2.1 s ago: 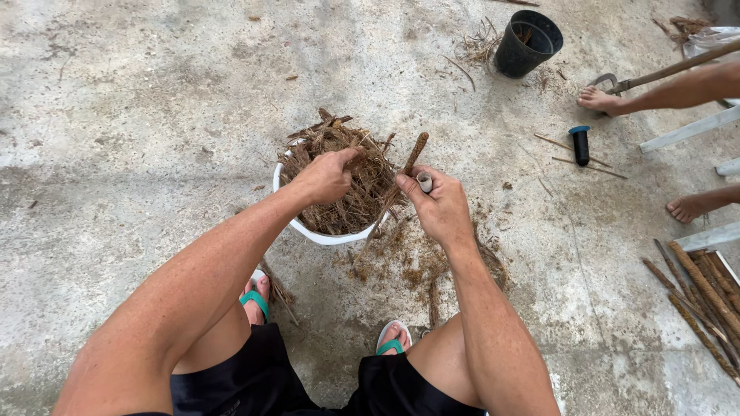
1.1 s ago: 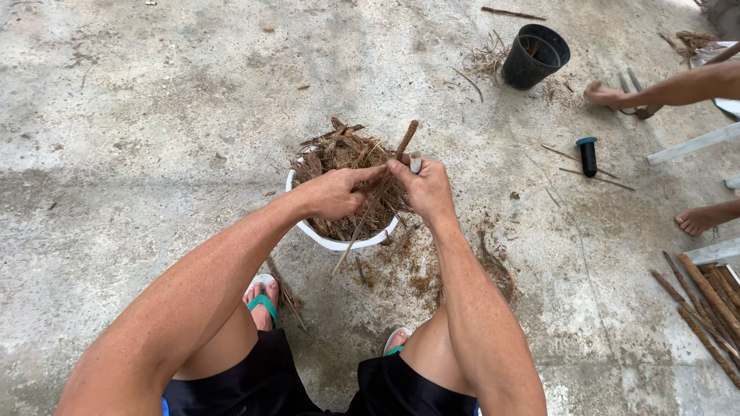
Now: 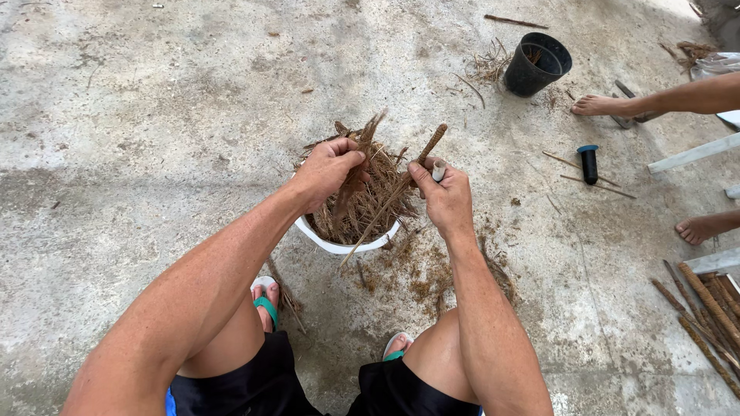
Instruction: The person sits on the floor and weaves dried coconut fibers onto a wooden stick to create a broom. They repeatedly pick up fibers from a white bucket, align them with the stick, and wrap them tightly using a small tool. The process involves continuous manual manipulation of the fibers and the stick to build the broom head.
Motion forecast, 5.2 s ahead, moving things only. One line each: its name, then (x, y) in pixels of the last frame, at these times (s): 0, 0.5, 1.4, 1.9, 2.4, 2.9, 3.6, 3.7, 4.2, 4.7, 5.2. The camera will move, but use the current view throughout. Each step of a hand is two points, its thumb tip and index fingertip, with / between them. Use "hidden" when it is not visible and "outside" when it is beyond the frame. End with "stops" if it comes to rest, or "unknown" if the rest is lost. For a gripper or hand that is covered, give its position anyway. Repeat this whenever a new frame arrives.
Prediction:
wooden stick with fiber-wrapped tip: (400, 188) (396, 192) (400, 203) (397, 202) (394, 210) (396, 210) (400, 214) (402, 214) (393, 215) (389, 220) (441, 222)
small white thread spool tube: (438, 171) (441, 178) (436, 179) (433, 178) (428, 181) (427, 178) (437, 173) (436, 174) (425, 176) (420, 188) (485, 197)
strip of brown coconut fibers: (357, 165) (360, 167) (386, 174) (389, 184) (393, 183) (395, 184) (395, 192) (396, 193) (392, 182) (387, 180) (450, 199)
left hand: (360, 156)/(366, 158) (365, 154)/(371, 164) (389, 169)/(394, 167) (390, 175)/(394, 170) (390, 178)/(389, 177) (393, 176)/(395, 177) (392, 165)/(396, 169) (391, 163)/(395, 168) (378, 150)/(380, 150) (336, 125)/(335, 122) (318, 136)/(319, 136)
right hand: (413, 166)/(413, 167) (410, 174)/(407, 183) (408, 176)/(405, 181) (407, 173)/(402, 172) (401, 178)/(399, 177) (402, 174)/(408, 193) (412, 173)/(409, 180) (412, 173)/(408, 179) (403, 172)/(401, 178) (399, 184)/(410, 205) (463, 188)/(462, 203)

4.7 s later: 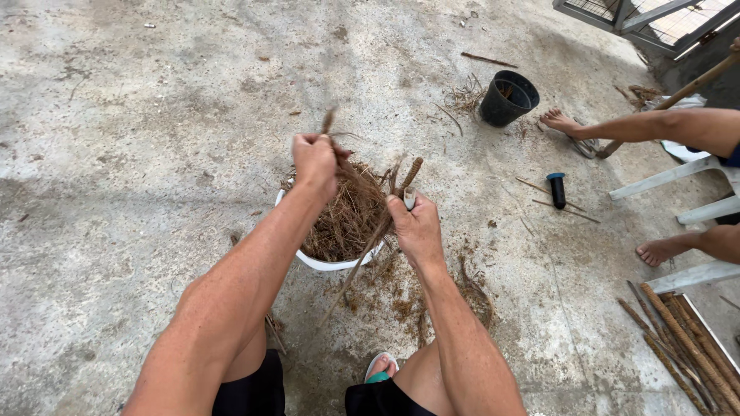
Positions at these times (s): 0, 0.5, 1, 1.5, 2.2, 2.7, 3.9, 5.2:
wooden stick with fiber-wrapped tip: (378, 231) (428, 234) (418, 232) (396, 235) (398, 230) (417, 220) (435, 205) (410, 218)
small white thread spool tube: (408, 201) (470, 211) (456, 207) (428, 209) (439, 204) (464, 194) (487, 194) (447, 201)
strip of brown coconut fibers: (376, 193) (437, 212) (427, 212) (406, 203) (408, 208) (429, 198) (440, 189) (405, 193)
left hand: (327, 138)/(327, 135) (308, 148)/(309, 148) (364, 180)/(356, 184) (404, 190)/(410, 190) (403, 202)/(406, 210) (400, 205)/(406, 203) (377, 211)/(375, 207) (388, 193)/(390, 187)
right hand: (388, 197)/(398, 217) (450, 202)/(448, 217) (433, 200)/(430, 208) (406, 205)/(402, 205) (412, 195)/(408, 193) (442, 185)/(439, 187) (463, 178)/(457, 182) (422, 192)/(416, 187)

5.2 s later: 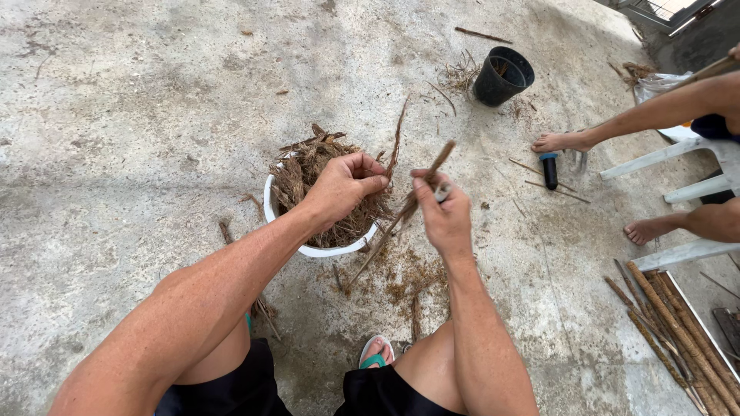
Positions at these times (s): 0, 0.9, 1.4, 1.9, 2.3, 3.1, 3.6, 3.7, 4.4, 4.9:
wooden stick with fiber-wrapped tip: (405, 210) (388, 215) (394, 217) (391, 215) (394, 215) (417, 206) (406, 214) (402, 215) (407, 214) (413, 211)
small white thread spool tube: (442, 192) (420, 190) (428, 188) (429, 185) (437, 183) (475, 180) (461, 184) (451, 186) (461, 184) (473, 185)
strip of brown coconut fibers: (399, 185) (396, 185) (395, 188) (400, 190) (403, 191) (440, 180) (423, 186) (419, 189) (422, 188) (432, 186)
left hand: (382, 184)/(384, 179) (387, 187)/(385, 191) (383, 181)/(383, 184) (389, 188)/(388, 192) (391, 183)/(393, 187) (362, 188)/(367, 192) (378, 175)/(381, 162) (398, 188)/(399, 178) (388, 202)/(393, 200) (379, 201)/(384, 203)
right hand: (417, 183)/(411, 179) (398, 185)/(395, 188) (404, 185)/(400, 185) (403, 181)/(397, 179) (412, 176)/(406, 174) (451, 169)/(448, 172) (436, 174)/(434, 176) (425, 177)/(420, 179) (436, 174)/(432, 174) (447, 171)/(445, 183)

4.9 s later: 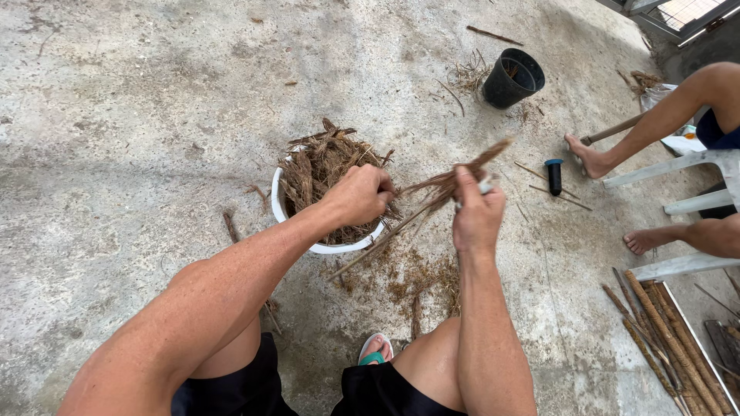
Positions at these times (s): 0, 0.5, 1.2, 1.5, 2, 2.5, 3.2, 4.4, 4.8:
wooden stick with fiber-wrapped tip: (423, 209) (422, 209) (406, 214) (411, 211) (409, 210) (414, 213) (406, 213) (416, 209) (410, 210)
small white thread spool tube: (486, 186) (478, 187) (448, 190) (452, 190) (449, 188) (468, 187) (457, 187) (472, 186) (477, 187)
strip of brown coconut fibers: (444, 185) (439, 185) (417, 190) (414, 187) (417, 192) (427, 190) (420, 189) (432, 186) (437, 185)
left hand: (388, 198)/(393, 200) (389, 168)/(390, 145) (406, 176)/(406, 178) (401, 176)/(399, 180) (402, 189)/(398, 191) (402, 179)/(400, 176) (410, 195)/(404, 195) (407, 201)/(403, 201) (406, 196)/(403, 194)
right hand: (460, 171)/(457, 183) (451, 174)/(446, 181) (421, 182)/(415, 178) (426, 178)/(421, 172) (424, 179)/(420, 183) (442, 175)/(433, 175) (430, 178)/(423, 175) (448, 172)/(445, 177) (456, 169)/(461, 178)

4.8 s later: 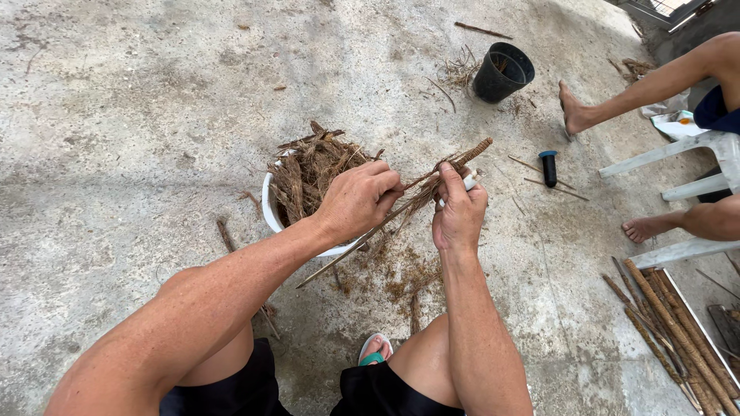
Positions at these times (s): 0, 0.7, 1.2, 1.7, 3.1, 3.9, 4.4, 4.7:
small white thread spool tube: (467, 184) (436, 193) (431, 191) (433, 189) (436, 189) (441, 189) (449, 186) (458, 183)
strip of brown coconut fibers: (427, 184) (404, 185) (401, 183) (400, 184) (405, 184) (407, 181) (415, 184) (420, 181)
left hand: (397, 196)/(393, 194) (397, 179)/(397, 180) (393, 180)/(391, 181) (393, 183)/(395, 174) (388, 184)/(396, 176) (391, 182)/(392, 182) (394, 196)/(399, 190) (388, 197)/(394, 192)
right hand: (446, 166)/(451, 176) (409, 179)/(403, 175) (405, 178)/(410, 196) (405, 179)/(402, 179) (409, 179)/(405, 182) (413, 175)/(409, 172) (423, 172)/(416, 178) (434, 168)/(428, 175)

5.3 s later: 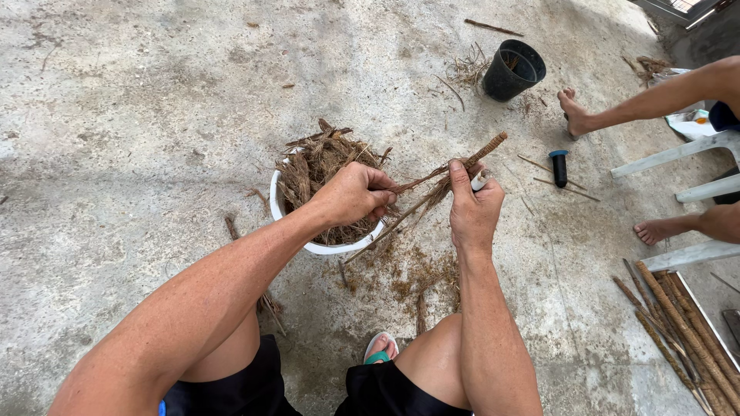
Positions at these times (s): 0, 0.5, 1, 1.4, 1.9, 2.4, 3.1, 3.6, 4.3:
wooden stick with fiber-wrapped tip: (429, 196) (434, 196) (423, 196) (419, 195) (420, 196) (458, 188) (440, 192) (440, 192) (492, 196)
small white thread spool tube: (478, 181) (485, 180) (470, 182) (465, 182) (461, 187) (519, 188) (489, 185) (487, 186) (555, 205)
strip of brown coconut fibers: (437, 179) (444, 178) (432, 181) (427, 182) (424, 184) (458, 175) (446, 178) (444, 178) (488, 182)
left hand: (392, 199)/(396, 197) (391, 195)/(390, 200) (383, 207)/(393, 183) (397, 199)/(398, 199) (390, 208)/(387, 208) (344, 195)/(346, 202) (407, 199)/(408, 180) (387, 200)/(392, 182) (326, 177)/(339, 167)
right hand: (454, 165)/(449, 176) (462, 165)/(458, 171) (446, 167)/(440, 174) (441, 165)/(436, 175) (435, 171)/(432, 179) (498, 164)/(492, 172) (465, 164)/(459, 173) (464, 165)/(459, 170) (539, 176)/(532, 180)

